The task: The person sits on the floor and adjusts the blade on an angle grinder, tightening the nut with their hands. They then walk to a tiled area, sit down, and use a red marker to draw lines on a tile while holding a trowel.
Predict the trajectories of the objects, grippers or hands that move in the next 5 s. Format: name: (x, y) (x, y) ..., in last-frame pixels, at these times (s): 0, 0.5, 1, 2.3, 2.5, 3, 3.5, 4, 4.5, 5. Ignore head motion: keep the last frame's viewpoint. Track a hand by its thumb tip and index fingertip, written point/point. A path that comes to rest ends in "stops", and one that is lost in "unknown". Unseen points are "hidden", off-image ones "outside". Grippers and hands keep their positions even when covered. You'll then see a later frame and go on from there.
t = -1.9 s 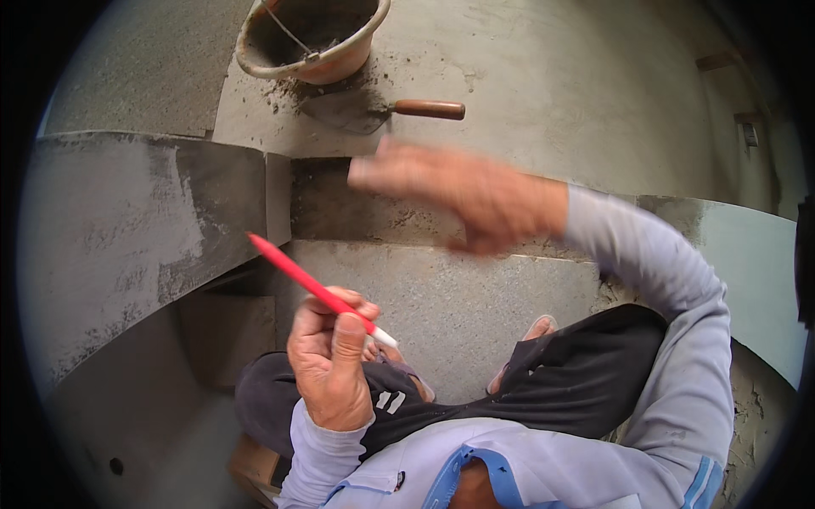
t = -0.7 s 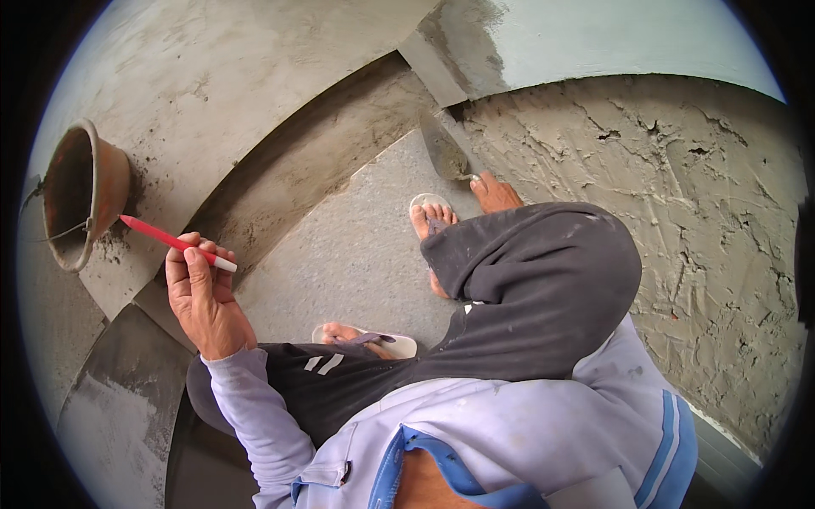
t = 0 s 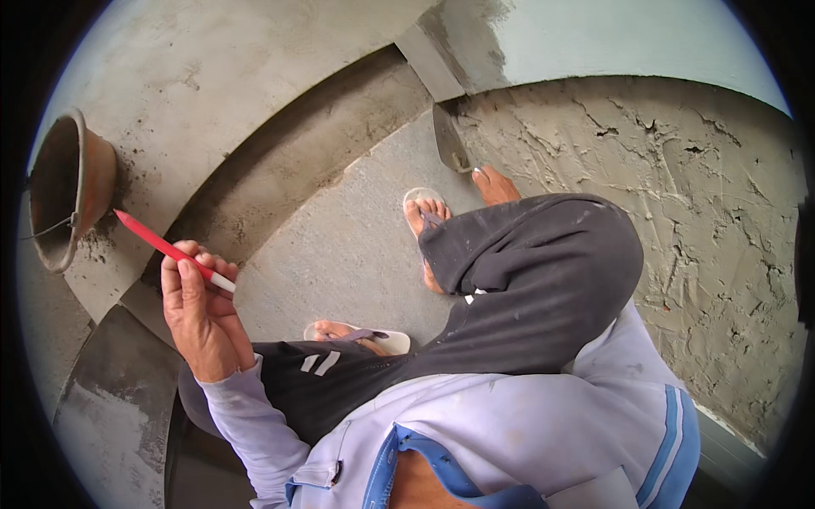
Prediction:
red marker with white end: (173, 253) (178, 262) (182, 259) (160, 343) (166, 353) (160, 352) (153, 360) (161, 480) outside (160, 334)
trowel with wooden handle: (458, 159) (443, 150) (438, 135) (439, 99) (445, 105) (438, 106) (408, 126) (309, 148) (314, 249) (315, 271)
left hand: (181, 265)/(189, 243) (183, 276)/(193, 257) (189, 275)/(198, 260) (167, 359)/(172, 328) (172, 371)/(176, 336) (164, 371)/(169, 334) (157, 380)/(157, 347) (170, 494)/(152, 468) outside (186, 353)/(171, 344)
right hand: (467, 187)/(475, 179) (460, 174)/(466, 173) (455, 153)/(462, 152) (497, 121)/(490, 108) (494, 125)/(492, 112) (477, 135)/(482, 129) (457, 158)/(450, 142) (363, 167)/(353, 150) (352, 229)/(346, 221) (318, 261)/(298, 255)

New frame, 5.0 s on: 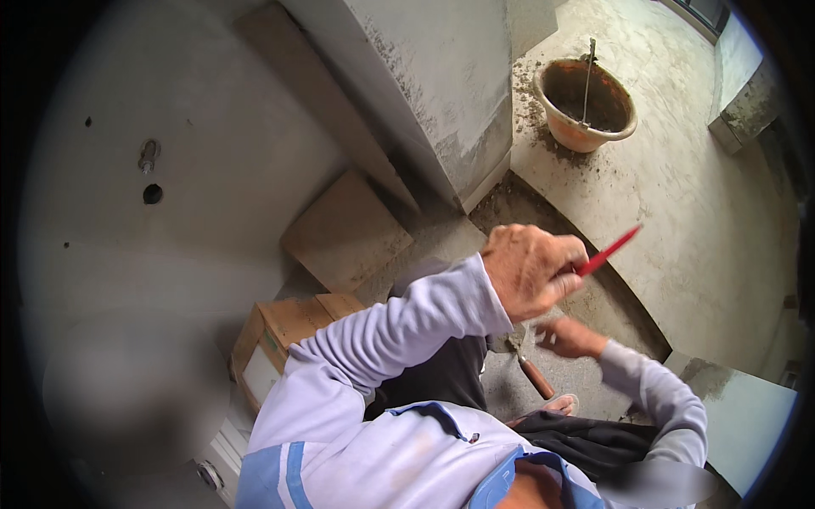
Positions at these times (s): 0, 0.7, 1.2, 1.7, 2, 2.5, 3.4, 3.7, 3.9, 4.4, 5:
red marker with white end: (593, 262) (722, 200) (711, 223) hidden hidden hidden hidden hidden hidden hidden hidden
long narrow gray tile: (334, 108) (334, 108) (317, 113) (376, 96) (478, 102) (623, 240) (612, 249) (606, 257) (592, 260) (580, 279) (583, 286)
left hand: (576, 282)/(577, 265) (283, 67)/(283, 69) (245, 84)/(264, 66) (270, 69)/(296, 31) outside (679, 2)/outside (601, 201)/(574, 195) (592, 227)/(561, 214) unknown
right hand: (538, 349)/(534, 328) (726, 192)/(709, 189) (703, 205)/(691, 226) unknown

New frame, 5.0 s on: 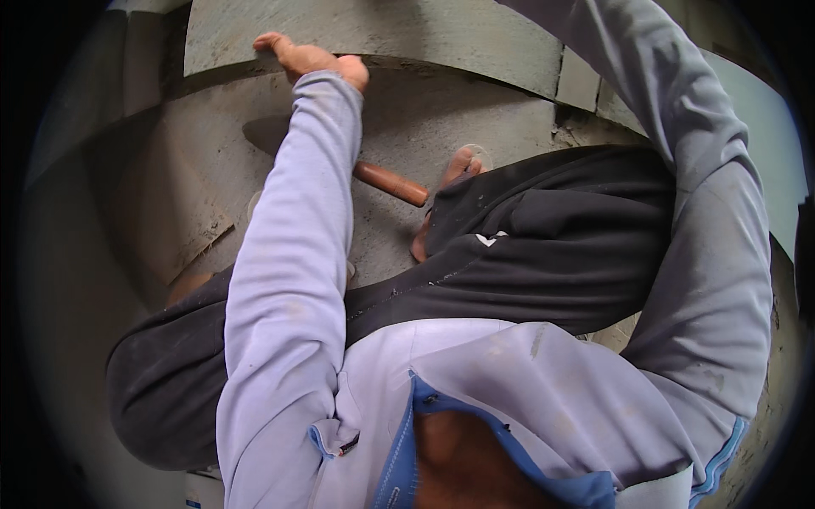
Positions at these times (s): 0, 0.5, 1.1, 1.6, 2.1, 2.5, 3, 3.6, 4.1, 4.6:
red marker with white end: hidden hidden (475, 31) (456, 59) (487, 106) (489, 99) (486, 93) (470, 96) (477, 128) (477, 129)
long narrow gray tile: (376, 28) (393, 30) (381, 31) (416, 26) (400, 27) (397, 25) (408, 29) (382, 30) (385, 41) (389, 34)
left hand: (259, 45)/(280, 48) (260, 56)/(287, 73) (290, 57)/(296, 75) (245, 29)/(238, 56) (205, 37)/(189, 71) (192, 42)/(187, 78) (202, 36)/(196, 50) (215, 38)/(206, 57) (217, 39)/(207, 57) (221, 20)/(210, 44)
right hand: outside outside (474, 27)/(465, 16) (458, 60)/(452, 59) (470, 95)/(459, 92) (467, 79)/(455, 80) (456, 89)/(449, 85) (456, 95)/(441, 87) (465, 124)/(452, 121) (468, 125)/(456, 119)

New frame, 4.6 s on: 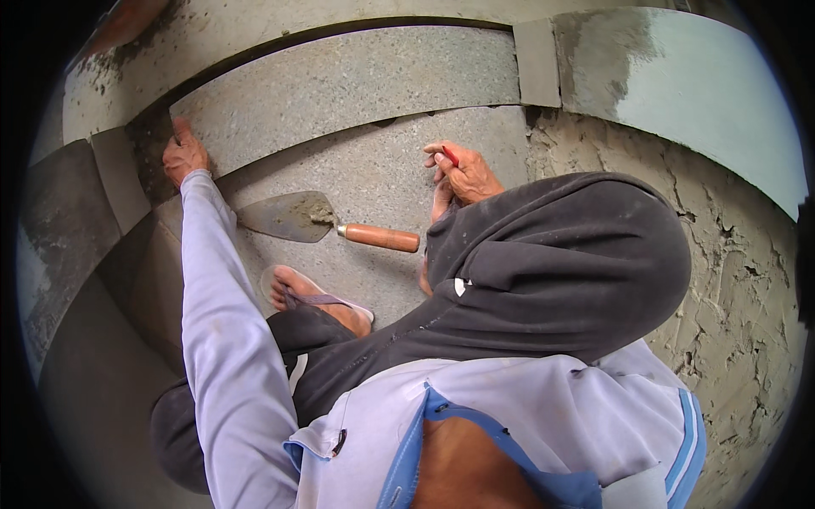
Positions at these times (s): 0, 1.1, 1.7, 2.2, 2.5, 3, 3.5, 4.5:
red marker with white end: (450, 157) hidden hidden hidden (374, 35) outside (373, 20) (413, 155)
long narrow gray tile: (344, 80) (342, 100) (346, 95) (340, 89) (308, 108) (250, 7) hidden (109, 423)
left hand: (181, 114)/(181, 135) (168, 128)/(170, 147) (169, 126)/(171, 142) (165, 122)/(169, 141) (142, 134)/(151, 149) unknown
right hand: (440, 155)/(427, 152) (401, 34)/(408, 38) (393, 33)/(391, 39) (390, 33)/(391, 35) (368, 39)/(369, 36) outside (369, 54)/(369, 65) (414, 176)/(412, 175)

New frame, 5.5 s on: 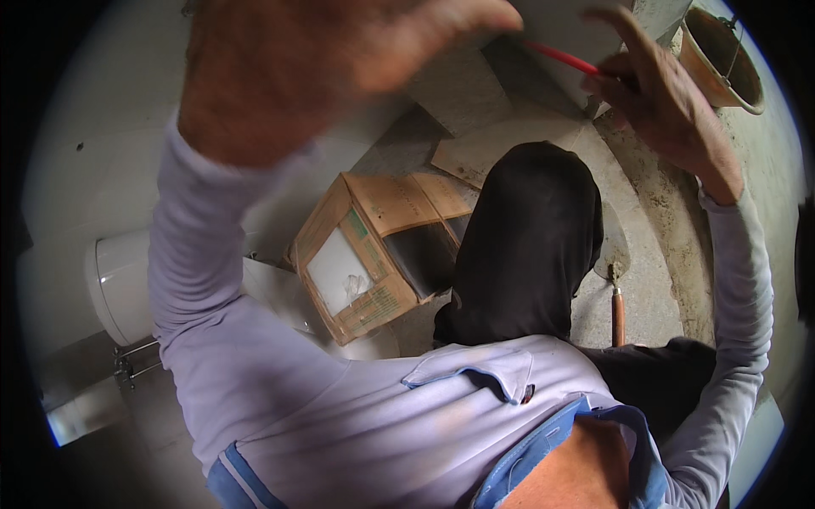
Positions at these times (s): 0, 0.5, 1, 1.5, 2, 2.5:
red marker with white end: (581, 65) (436, 176) (329, 276) (336, 272) (336, 272) hidden
right hand: (602, 85)/(591, 40) (447, 229)/(434, 119) (712, 85)/(677, 59) unknown

